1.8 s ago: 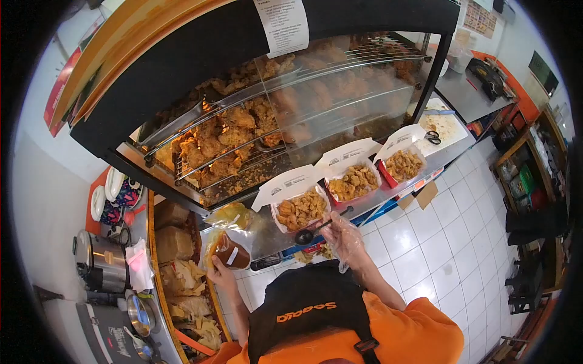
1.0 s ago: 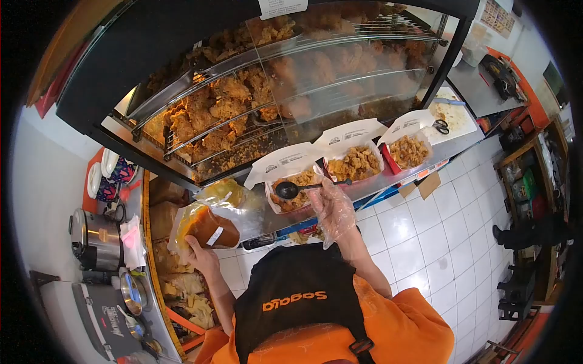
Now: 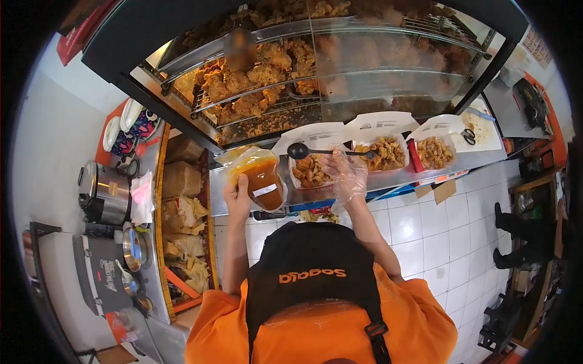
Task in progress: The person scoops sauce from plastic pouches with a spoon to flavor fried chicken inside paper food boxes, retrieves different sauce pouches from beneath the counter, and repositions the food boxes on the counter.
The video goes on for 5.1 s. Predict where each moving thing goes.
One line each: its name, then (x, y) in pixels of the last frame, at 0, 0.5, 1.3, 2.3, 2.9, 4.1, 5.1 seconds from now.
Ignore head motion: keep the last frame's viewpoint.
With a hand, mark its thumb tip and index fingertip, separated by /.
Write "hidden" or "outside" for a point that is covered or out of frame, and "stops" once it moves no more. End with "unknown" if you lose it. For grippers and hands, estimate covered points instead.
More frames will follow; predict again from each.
black plastic spoon: (324, 152) (313, 163) (321, 162) (314, 171) (323, 172) (326, 172) (330, 175)
left hand: (243, 174)/(249, 171) (251, 169)/(255, 166) (250, 176)/(252, 168) (257, 168)/(262, 165) (267, 160)/(270, 158) (272, 158)/(274, 156) (252, 174)/(256, 168)
right hand: (338, 151)/(332, 151) (325, 163)/(320, 165) (332, 162)/(327, 163) (325, 171)/(319, 172) (333, 171)/(324, 175) (334, 171)/(324, 176) (339, 175)/(337, 177)

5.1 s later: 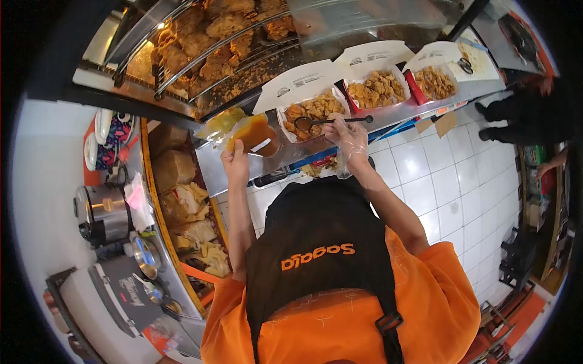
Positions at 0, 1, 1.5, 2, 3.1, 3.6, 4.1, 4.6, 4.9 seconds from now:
black plastic spoon: (328, 121) (325, 115) (312, 114) (312, 108) (327, 107) (327, 108) (327, 106) (329, 107) (340, 112)
plastic pouch of brown sauce: (255, 136) (232, 149) (233, 150) (234, 147) (265, 129) (264, 127) (265, 126) (267, 123) (254, 120)
left hand: (239, 140)/(242, 132) (218, 158)/(224, 150) (224, 158)/(226, 152) (225, 155)/(227, 148) (259, 112)/(259, 112) (261, 109)/(259, 108) (262, 109)/(261, 109) (261, 113)/(260, 111) (236, 123)/(240, 119)
right hand: (338, 119)/(336, 122) (332, 113)/(330, 115) (320, 112)/(318, 112) (320, 110)/(316, 109) (335, 105)/(330, 108) (336, 105)/(331, 107) (335, 103)/(332, 106) (338, 103)/(334, 104) (350, 110)/(345, 115)

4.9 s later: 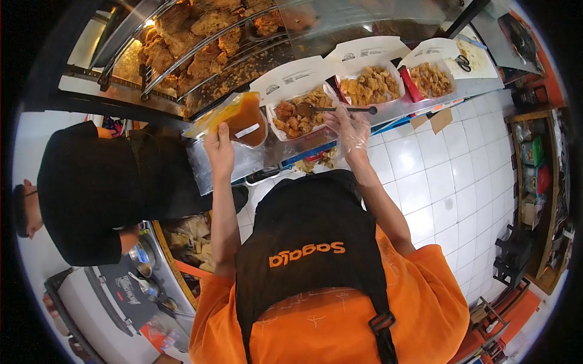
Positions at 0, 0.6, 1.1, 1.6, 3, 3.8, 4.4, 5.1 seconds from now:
black plastic spoon: (331, 109) (324, 99) (321, 96) (348, 93) (325, 108) (330, 105) (352, 108) (343, 93)
plastic pouch of brown sauce: (241, 119) (231, 144) (230, 144) (230, 144) (260, 124) (262, 117) (231, 131) (223, 149)
left hand: (223, 122)/(228, 118) (218, 156)/(221, 150) (217, 156)/(218, 148) (217, 151)/(220, 144) (260, 107)/(257, 105) (258, 104)/(259, 102) (207, 137)/(213, 129) (208, 161)/(213, 153)
right hand: (341, 107)/(336, 112) (332, 95)/(329, 100) (326, 96)/(325, 98) (352, 96)/(351, 101) (335, 105)/(330, 110) (339, 102)/(333, 103) (362, 105)/(360, 111) (352, 90)/(350, 94)

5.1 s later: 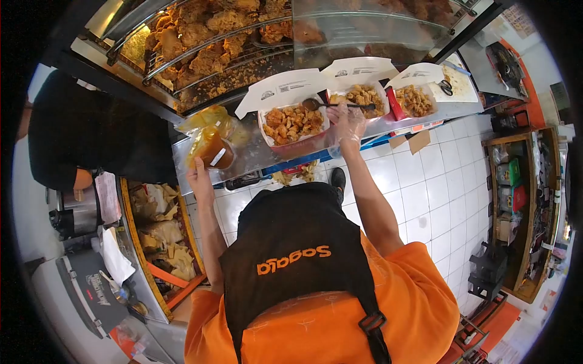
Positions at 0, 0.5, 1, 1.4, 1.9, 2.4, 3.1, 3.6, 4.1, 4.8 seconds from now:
black plastic spoon: (333, 106) (331, 108) (327, 116) (333, 107) (299, 106) (305, 110) (309, 112) (319, 117) (317, 107) (302, 115)
plastic pouch of brown sauce: (212, 148) (212, 148) (213, 148) (214, 146) (239, 138) (240, 130) (243, 130) (240, 123) (206, 149) (206, 149)
left hand: (196, 158)/(202, 151) (196, 159)/(202, 152) (204, 158)/(202, 150) (204, 154)/(210, 153) (227, 123)/(229, 123) (238, 112)/(235, 112) (244, 112)/(242, 113) (224, 123)/(226, 118) (192, 158)/(200, 153) (193, 162)/(202, 158)
right hand: (343, 104)/(340, 107) (337, 109)/(335, 110) (329, 117)/(332, 115) (336, 108)/(338, 110) (311, 101)/(308, 106) (312, 108)/(309, 108) (318, 109)/(313, 111) (327, 113)/(324, 114) (323, 103)/(321, 106) (306, 113)/(305, 114)

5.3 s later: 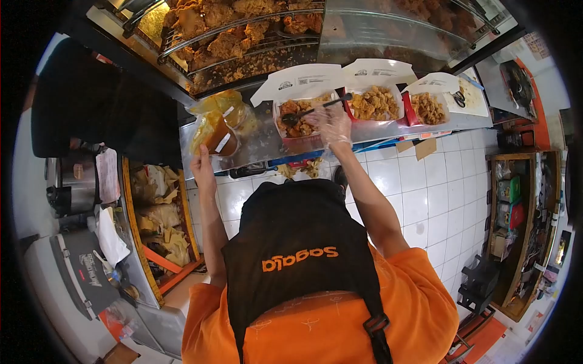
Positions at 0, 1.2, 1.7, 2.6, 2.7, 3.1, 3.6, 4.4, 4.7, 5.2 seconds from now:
black plastic spoon: (312, 110) (342, 99) (336, 108) (341, 104) (345, 101) (343, 113) (349, 115) (343, 97) stops
plastic pouch of brown sauce: (216, 135) (229, 135) (275, 115) (276, 107) (267, 101) (233, 125) (224, 135) stops
left hand: (201, 146)/(211, 150) (215, 138)/(222, 136) (272, 101)/(268, 102) (272, 95)/(272, 96) (253, 97)/(258, 98) (212, 134)/(221, 129) (212, 148)/(214, 142) (214, 141)/(214, 134) (215, 139)/(211, 131) (210, 145)/(212, 140)
right hand: (321, 105)/(319, 107) (353, 98)/(349, 97) (343, 107)/(336, 109) (352, 103)/(345, 103) (352, 98)/(347, 101) (349, 111)/(346, 112) (355, 115)/(357, 116) (343, 104)/(343, 100) (346, 103)/(346, 98) (348, 110)/(359, 114)

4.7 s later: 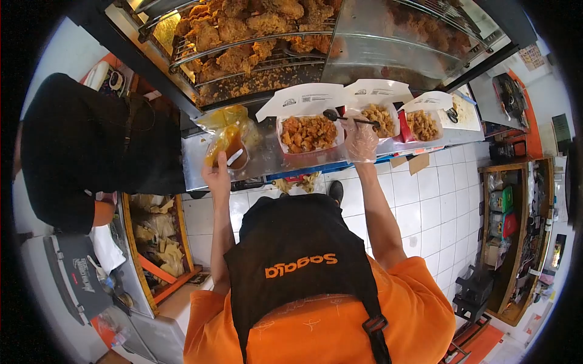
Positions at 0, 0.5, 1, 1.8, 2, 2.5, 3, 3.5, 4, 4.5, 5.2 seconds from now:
black plastic spoon: (349, 119) (346, 119) (316, 94) (305, 121) (301, 121) (299, 123) (310, 129) (321, 136) (359, 147) (352, 224) hidden
plastic pouch of brown sauce: (229, 148) (228, 149) (214, 154) (199, 154) (201, 152) (184, 144) (187, 138) (187, 138) (187, 138) (187, 138) hidden
left hand: (221, 152)/(217, 143) (216, 158)/(218, 152) (204, 160)/(198, 148) (179, 153)/(183, 147) (188, 151)/(190, 145) (167, 141)/(170, 136) (180, 133)/(169, 124) (191, 140)/(188, 137) (193, 171)/(174, 159) (320, 281)/(305, 272) (315, 286)/(299, 278)
right hand: (347, 122)/(347, 117) (348, 128)/(358, 132) (337, 96)/(329, 95) (325, 119)/(319, 117) (319, 120)/(313, 118) (320, 121)/(312, 118) (331, 129)/(323, 126) (342, 137)/(333, 132) (378, 154)/(370, 149) (364, 224)/(359, 223) (275, 186)/(272, 183)

